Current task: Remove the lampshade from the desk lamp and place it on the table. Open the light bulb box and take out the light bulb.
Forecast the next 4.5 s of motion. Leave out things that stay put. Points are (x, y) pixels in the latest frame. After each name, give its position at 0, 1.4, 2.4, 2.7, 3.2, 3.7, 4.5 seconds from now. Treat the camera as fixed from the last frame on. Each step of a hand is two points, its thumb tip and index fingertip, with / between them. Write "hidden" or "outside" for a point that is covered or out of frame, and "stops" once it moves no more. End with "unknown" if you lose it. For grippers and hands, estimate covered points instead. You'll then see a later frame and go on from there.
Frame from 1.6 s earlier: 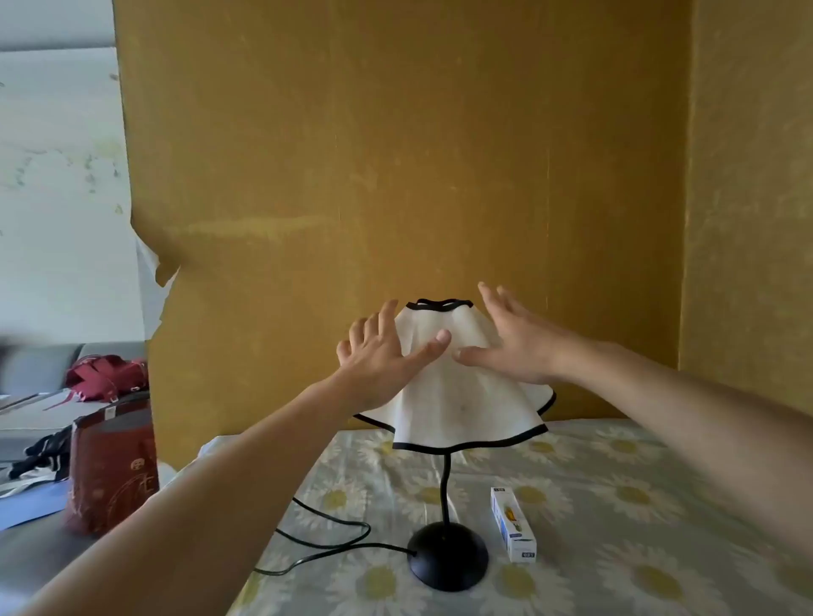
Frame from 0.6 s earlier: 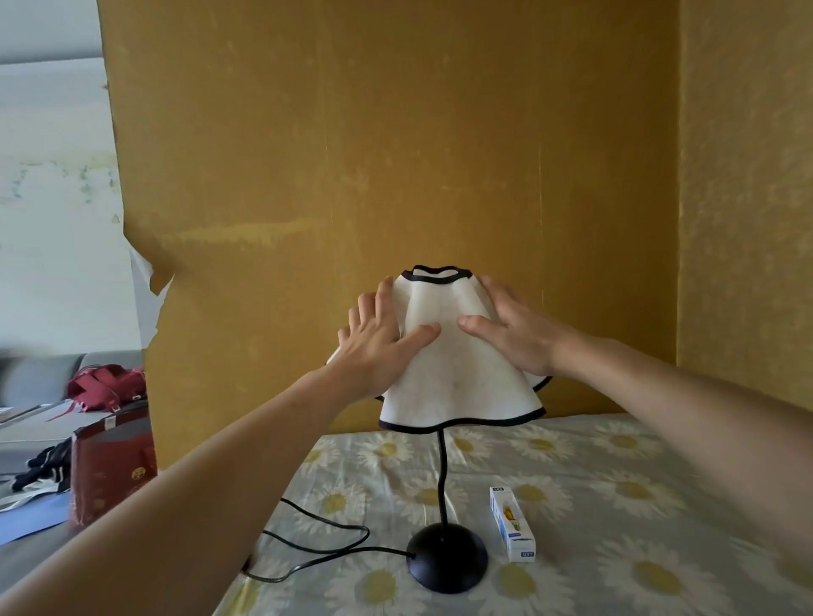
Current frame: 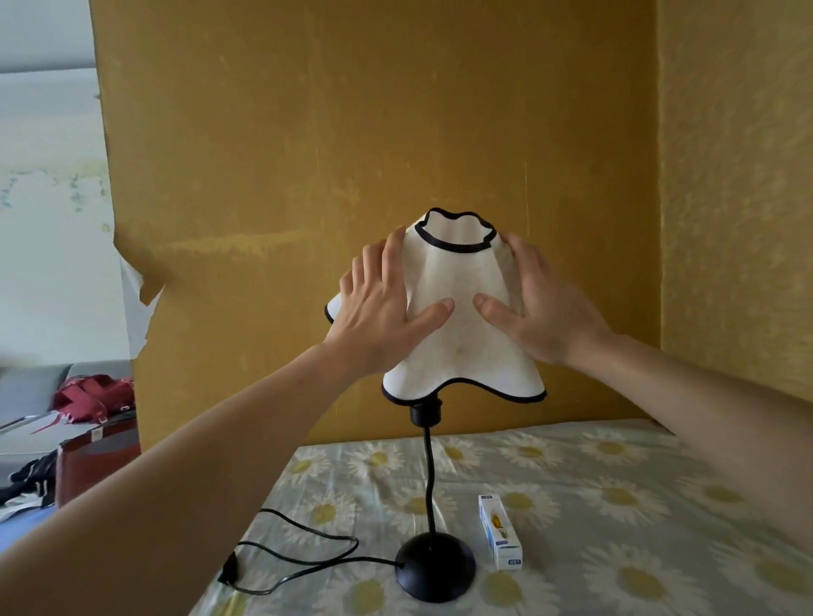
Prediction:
white lampshade with black trim: (451, 311) (645, 426) (633, 501) (628, 502) (621, 498) stops
left hand: (452, 297)/(401, 226) (642, 420)/(582, 345) (625, 492)/(575, 423) (619, 487)/(570, 423) (556, 459)/(539, 417) (496, 512)/(498, 463) (486, 559)/(495, 533)
right hand: (473, 293)/(497, 231) (667, 415)/(694, 352) (647, 487)/(658, 428) (635, 482)/(653, 429) (615, 448)/(629, 401) (530, 493)/(532, 450) (512, 543)/(498, 521)

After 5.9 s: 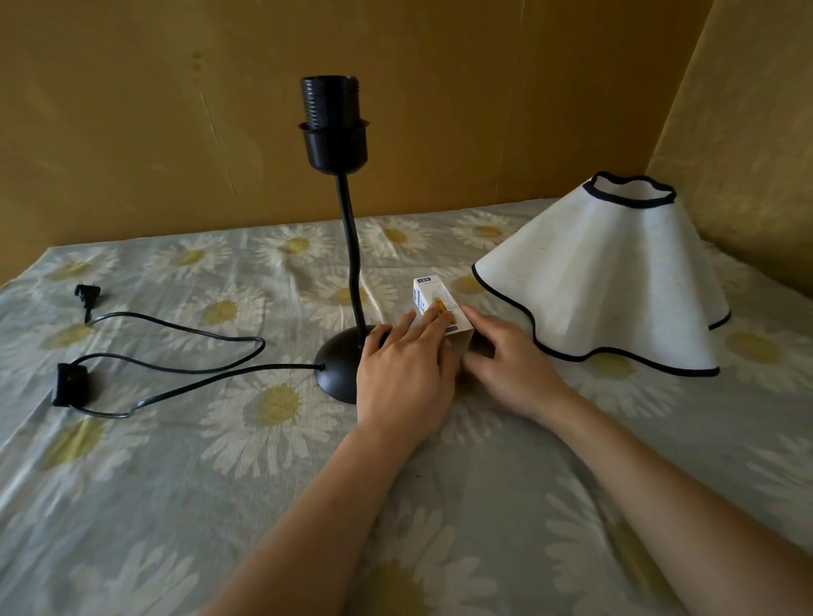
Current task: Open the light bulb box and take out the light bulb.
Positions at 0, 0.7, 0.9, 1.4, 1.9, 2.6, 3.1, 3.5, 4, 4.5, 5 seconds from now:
small white light bulb box: (442, 312) (444, 311) (443, 311) (443, 306) (430, 286) (432, 286) (430, 292) (424, 302) (427, 300) (423, 293) (430, 295)
clear candle bulb with gold collar: hidden hidden hidden hidden hidden (469, 321) (463, 317) (459, 310) (458, 308) (452, 313) (459, 325)
left hand: (445, 337)/(449, 310) (437, 344)/(447, 316) (436, 346)/(444, 317) (440, 338)/(429, 346) (445, 338)/(447, 336) (446, 332)/(447, 331) (440, 328)/(441, 327) (442, 323)/(430, 322) (438, 327)/(421, 293) (452, 334)/(444, 295) (442, 343)/(441, 301)
right hand: (456, 347)/(448, 302) (482, 338)/(470, 322) (478, 350)/(474, 344) (456, 345)/(458, 332) (456, 341)/(466, 316) (459, 334)/(477, 315) (467, 329)/(472, 313) (471, 323)/(478, 309) (472, 319)/(479, 302) (466, 326)/(473, 304) (463, 337)/(455, 300)

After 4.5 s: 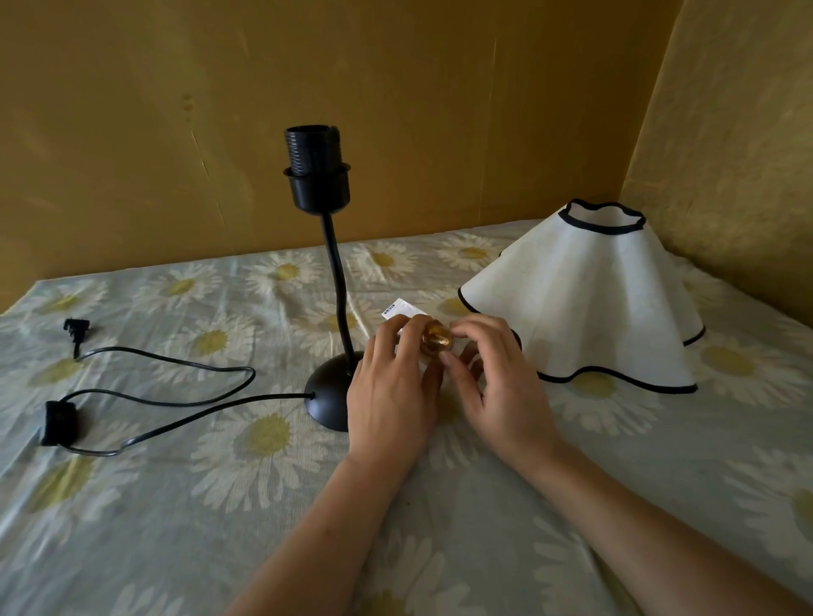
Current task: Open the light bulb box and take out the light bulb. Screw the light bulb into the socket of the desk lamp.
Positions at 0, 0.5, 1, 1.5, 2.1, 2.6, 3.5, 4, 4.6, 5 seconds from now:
small white light bulb box: (409, 319) (417, 320) (418, 322) (425, 322) (427, 345) stops
clear candle bulb with gold collar: (437, 338) (444, 349) (461, 346) (482, 318) (449, 205) (391, 78) (310, 13) (298, 55) (294, 66) (292, 65)
left hand: (438, 358)/(429, 320) (429, 367)/(426, 326) (450, 365)/(433, 346) (449, 355)/(433, 319) (407, 240)/(385, 206) (365, 141)/(258, 84) (341, 154)/(328, 169) stops
right hand: (450, 351)/(456, 328) (448, 361)/(440, 325) (464, 343)/(470, 322) (494, 307)/(494, 298) (455, 179)/(454, 189) (398, 58)/(406, 29) outside (278, 10)/outside (275, 20)/outside outside

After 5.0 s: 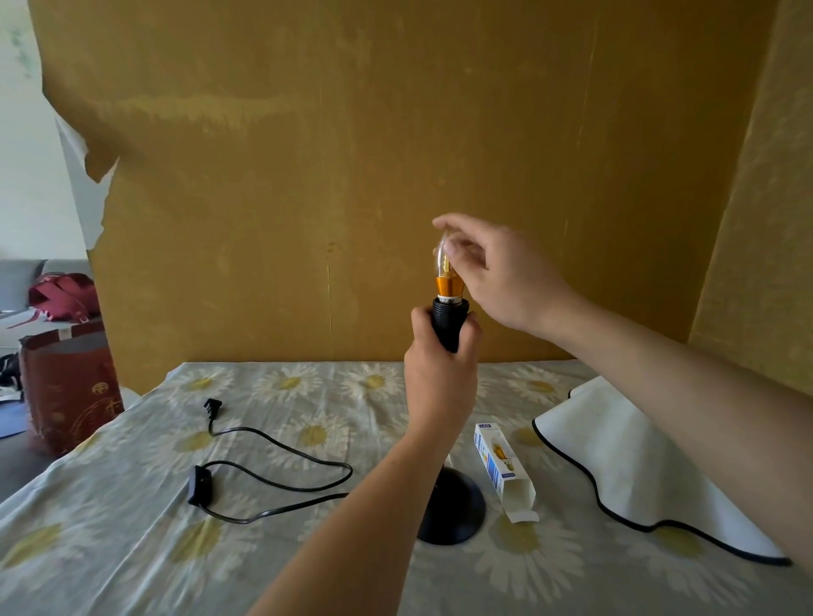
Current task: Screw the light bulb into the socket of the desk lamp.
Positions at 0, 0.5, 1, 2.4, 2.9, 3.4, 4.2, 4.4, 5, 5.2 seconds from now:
right hand: (449, 238)/(434, 220) (442, 242)/(443, 238) (459, 256)/(439, 226) (429, 256)/(426, 242) (434, 261)/(434, 252) (438, 262)/(429, 246) (429, 263)/(434, 246) (429, 253)/(431, 240) (430, 252)/(423, 231) (449, 251)/(423, 228)

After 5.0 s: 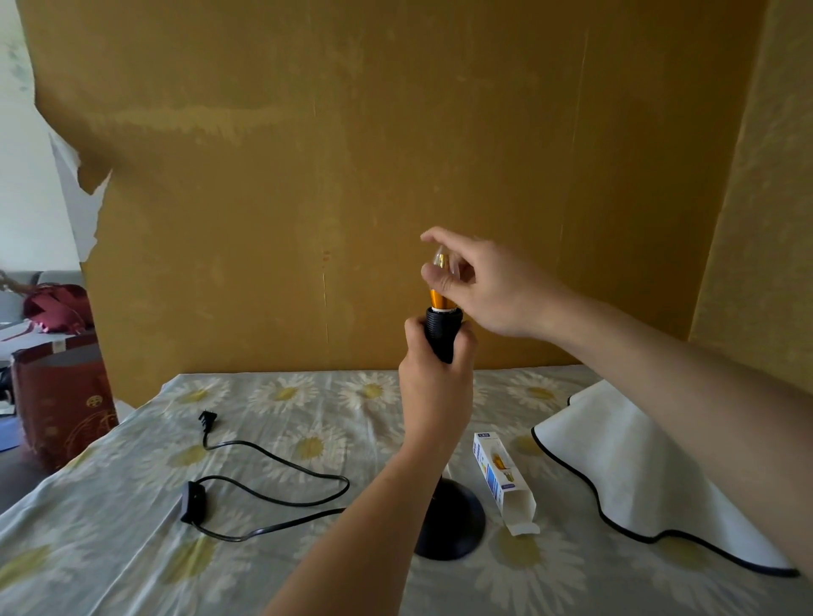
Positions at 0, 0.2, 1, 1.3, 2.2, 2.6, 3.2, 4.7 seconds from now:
right hand: (424, 261)/(417, 240) (443, 261)/(417, 237) (431, 283)/(415, 251) (433, 268)/(411, 246) (424, 275)/(430, 260) (444, 276)/(422, 244) (441, 285)/(422, 256) (438, 283)/(439, 283)

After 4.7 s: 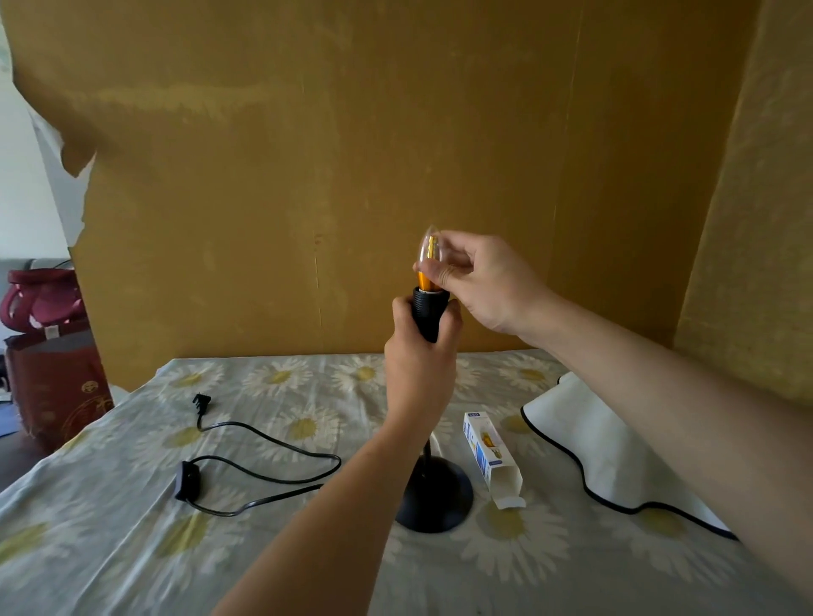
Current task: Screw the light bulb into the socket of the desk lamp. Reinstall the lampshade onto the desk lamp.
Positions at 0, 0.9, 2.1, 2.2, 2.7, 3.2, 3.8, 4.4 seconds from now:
white lampshade with black trim: (622, 455) (622, 455) (622, 455) (622, 455) (636, 429) (635, 385) (637, 301) (642, 195)
left hand: (451, 304)/(434, 320) (462, 293)/(425, 253) (656, 417)/(603, 356) (663, 425)/(606, 369) (648, 434)/(607, 421) (643, 389)/(610, 367) (631, 307)/(598, 272) (627, 210)/(606, 156)
right hand: (423, 262)/(425, 263) (497, 241)/(475, 236) (658, 379)/(677, 322) (667, 391)/(689, 333) (674, 421)/(703, 383) (680, 383)/(711, 339) (689, 298)/(748, 240) (711, 202)/(806, 125)

